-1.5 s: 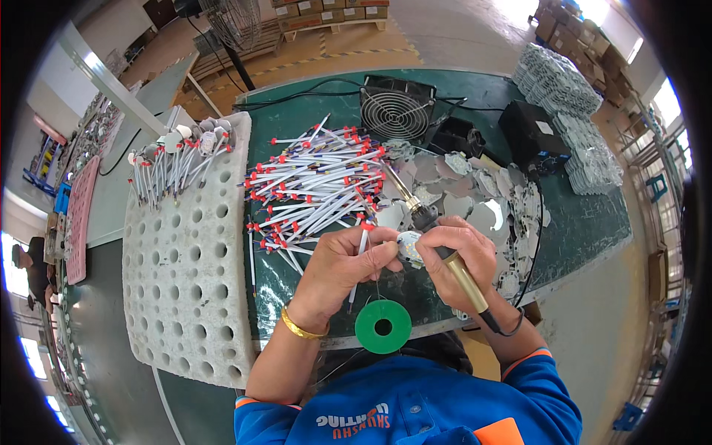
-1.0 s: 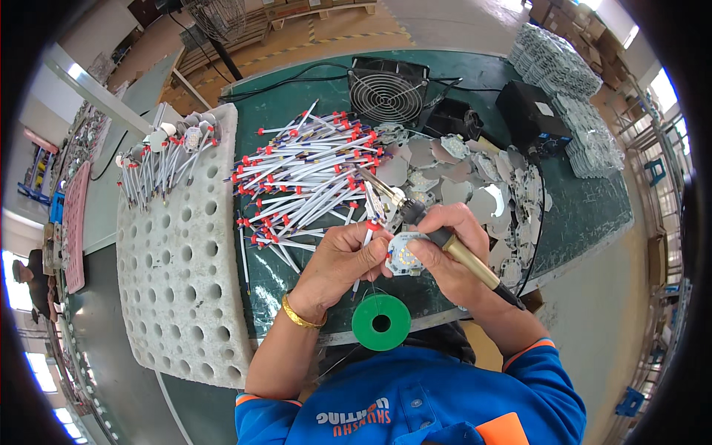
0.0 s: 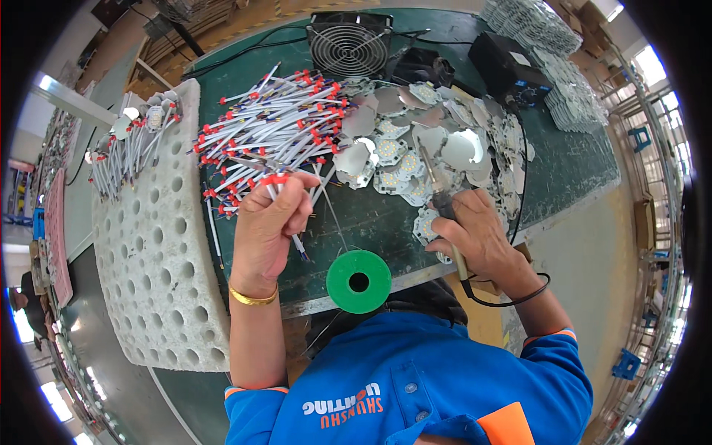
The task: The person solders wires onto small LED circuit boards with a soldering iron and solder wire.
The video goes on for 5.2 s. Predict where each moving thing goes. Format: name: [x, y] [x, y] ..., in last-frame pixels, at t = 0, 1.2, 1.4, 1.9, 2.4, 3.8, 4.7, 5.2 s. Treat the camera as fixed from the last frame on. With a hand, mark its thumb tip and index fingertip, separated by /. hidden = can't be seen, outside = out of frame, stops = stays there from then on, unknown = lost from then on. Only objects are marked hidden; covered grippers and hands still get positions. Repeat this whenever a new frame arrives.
soldering iron with gold handle: [445, 211] [433, 164] [432, 157] [423, 142] [420, 137] [401, 152] [436, 227] [429, 240]
bunch of white wires with red plugs: [279, 200] [304, 148] [247, 147] [317, 172] [328, 177] [327, 189] [273, 195] [283, 193]
small white LED circuit board: [258, 165] [295, 119] [212, 129] [300, 139] [308, 147] [296, 161] [229, 176] [240, 174]
small white LED circuit board: [428, 226] [409, 175] [407, 171] [387, 154] [381, 146] [375, 165] [320, 143] [337, 146]
left hand: [284, 178]/[309, 180] [322, 141]/[321, 135] [260, 127]/[267, 121] [333, 159]/[339, 155] [346, 167]/[359, 166] [357, 183]/[356, 181] [304, 174]/[308, 175] [314, 174]/[316, 172]
right hand: [436, 249]/[440, 226] [399, 182]/[420, 160] [397, 177]/[421, 152] [385, 164]/[405, 139] [386, 153]/[407, 129] [385, 167]/[384, 137] [429, 279]/[423, 236] [423, 250]/[414, 251]

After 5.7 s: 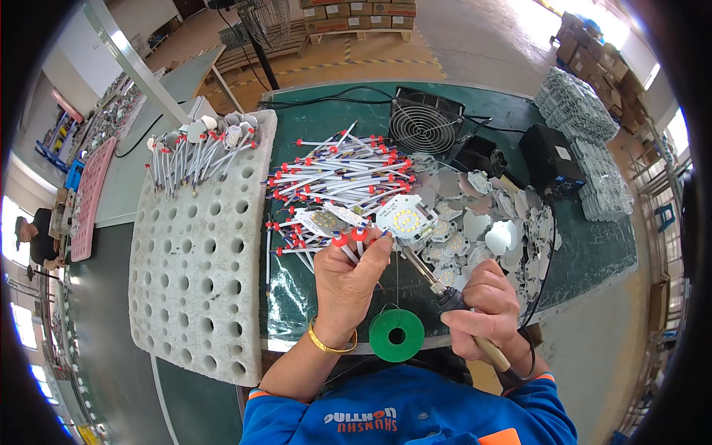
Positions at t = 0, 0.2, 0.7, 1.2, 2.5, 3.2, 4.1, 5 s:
soldering iron with gold handle: [461, 308] [458, 307] [483, 247] [460, 249] [470, 309] [464, 303] [466, 251] [488, 310]
bunch of white wires with red plugs: [354, 248] [355, 248] [377, 247] [382, 251] [353, 254] [357, 251] [384, 245] [355, 247]
small white LED circuit board: [319, 222] [320, 222] [352, 214] [360, 219] [325, 219] [333, 216] [370, 213] [339, 211]
small white LED circuit board: [405, 219] [405, 219] [427, 232] [429, 246] [407, 251] [412, 249] [430, 256] [355, 212]
left hand: [384, 239]/[385, 237] [384, 238]/[385, 237] [404, 245]/[406, 245] [408, 252]/[413, 238] [380, 256]/[385, 239] [382, 253]/[389, 236] [403, 242]/[413, 239] [329, 220]/[367, 246]
right hand: [454, 317]/[444, 317] [452, 317]/[444, 315] [458, 253]/[470, 237] [437, 247]/[448, 241] [465, 318]/[464, 317] [458, 310]/[450, 311] [445, 249]/[455, 242] [466, 328]/[478, 310]

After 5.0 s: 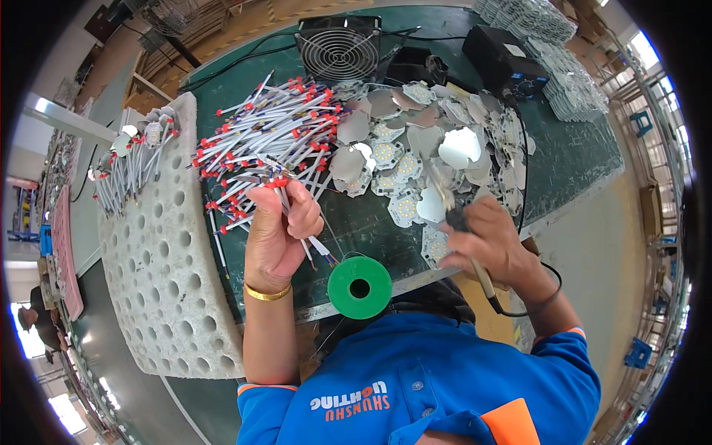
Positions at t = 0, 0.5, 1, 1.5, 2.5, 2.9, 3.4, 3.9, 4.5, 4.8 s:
soldering iron with gold handle: [465, 239] [436, 235] [416, 213] [415, 151] [404, 135] [424, 132] [414, 146] stops
bunch of white wires with red plugs: [286, 205] [271, 184] [330, 157] [313, 165] [326, 175] [335, 179] stops
small white LED circuit board: [256, 172] [242, 169] [257, 157] [274, 145] [299, 153] stops
small white LED circuit board: [274, 167] [260, 154] [274, 143] [289, 130] [315, 143] [323, 146] stops
small white LED circuit board: hidden hidden hidden [381, 177] [378, 158] [392, 143] [390, 157] stops
left hand: [248, 186]/[300, 199] [298, 170]/[300, 166] [342, 162]/[323, 150] [329, 149]/[337, 139] [354, 168]/[353, 157] [360, 174]/[367, 166] stops
right hand: [446, 264]/[452, 241] [432, 266]/[429, 246] [414, 250]/[410, 236] [393, 184]/[397, 171] [379, 155]/[392, 134] [393, 141]/[413, 128] [396, 166]/[403, 156] [395, 155]/[406, 148] [396, 162]/[401, 155] [399, 155]/[403, 149]

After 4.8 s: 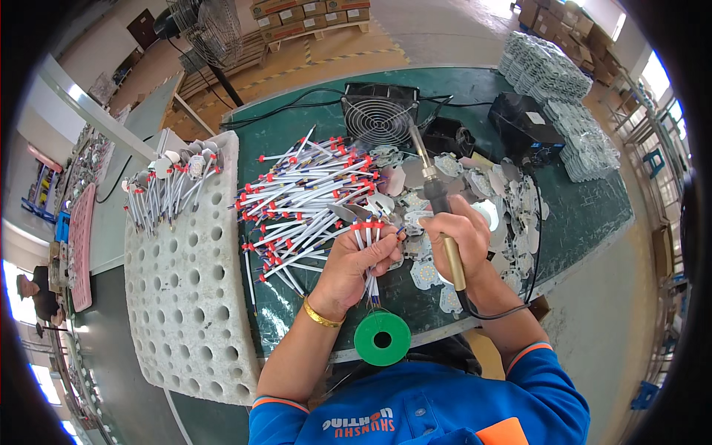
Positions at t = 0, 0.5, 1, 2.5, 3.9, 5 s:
soldering iron with gold handle: [442, 214] [421, 238] [437, 218] [445, 319] [457, 291] [432, 254]
bunch of white wires with red plugs: [368, 240] [365, 240] [366, 244] [325, 275] [334, 267] [360, 267]
small white LED circuit board: [343, 212] [337, 214] [333, 229] [289, 284] [302, 260] [326, 251]
small white LED circuit board: [358, 210] [354, 210] [349, 219] [294, 260] [312, 245] [343, 240]
small white LED circuit board: [418, 222] [399, 247] [411, 225] [367, 234] [380, 233] [405, 258]
left hand: [390, 234]/[398, 233] [388, 234]/[393, 230] [395, 241]/[395, 230] [352, 256]/[356, 261] [360, 252]/[367, 261] [381, 262]/[388, 252]
right hand: [427, 222]/[432, 219] [414, 253]/[414, 247] [421, 224]/[431, 215] [442, 335]/[435, 330] [446, 293]/[445, 292] [405, 261]/[421, 263]

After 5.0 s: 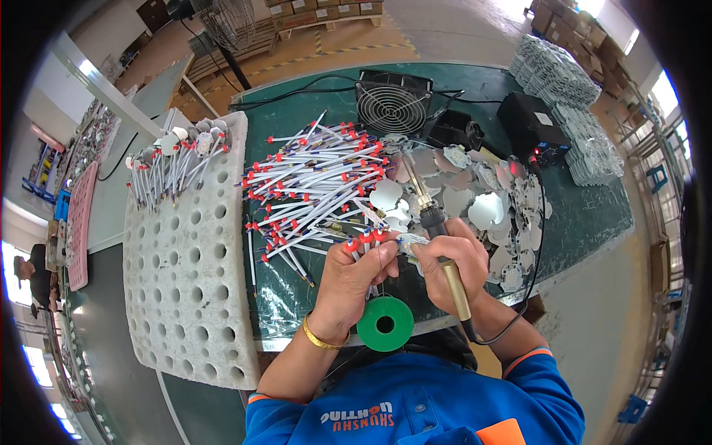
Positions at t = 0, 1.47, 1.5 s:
soldering iron with gold handle: [439, 239] [452, 305] [452, 305]
bunch of white wires with red plugs: [366, 250] [335, 256] [335, 256]
small white LED circuit board: [333, 233] [297, 244] [297, 244]
small white LED circuit board: [350, 222] [314, 229] [314, 229]
small white LED circuit board: [412, 243] [391, 249] [391, 249]
left hand: [387, 246]/[394, 237] [361, 249]/[371, 238] [361, 249]/[371, 238]
right hand: [412, 246]/[428, 247] [451, 318]/[440, 319] [451, 318]/[440, 319]

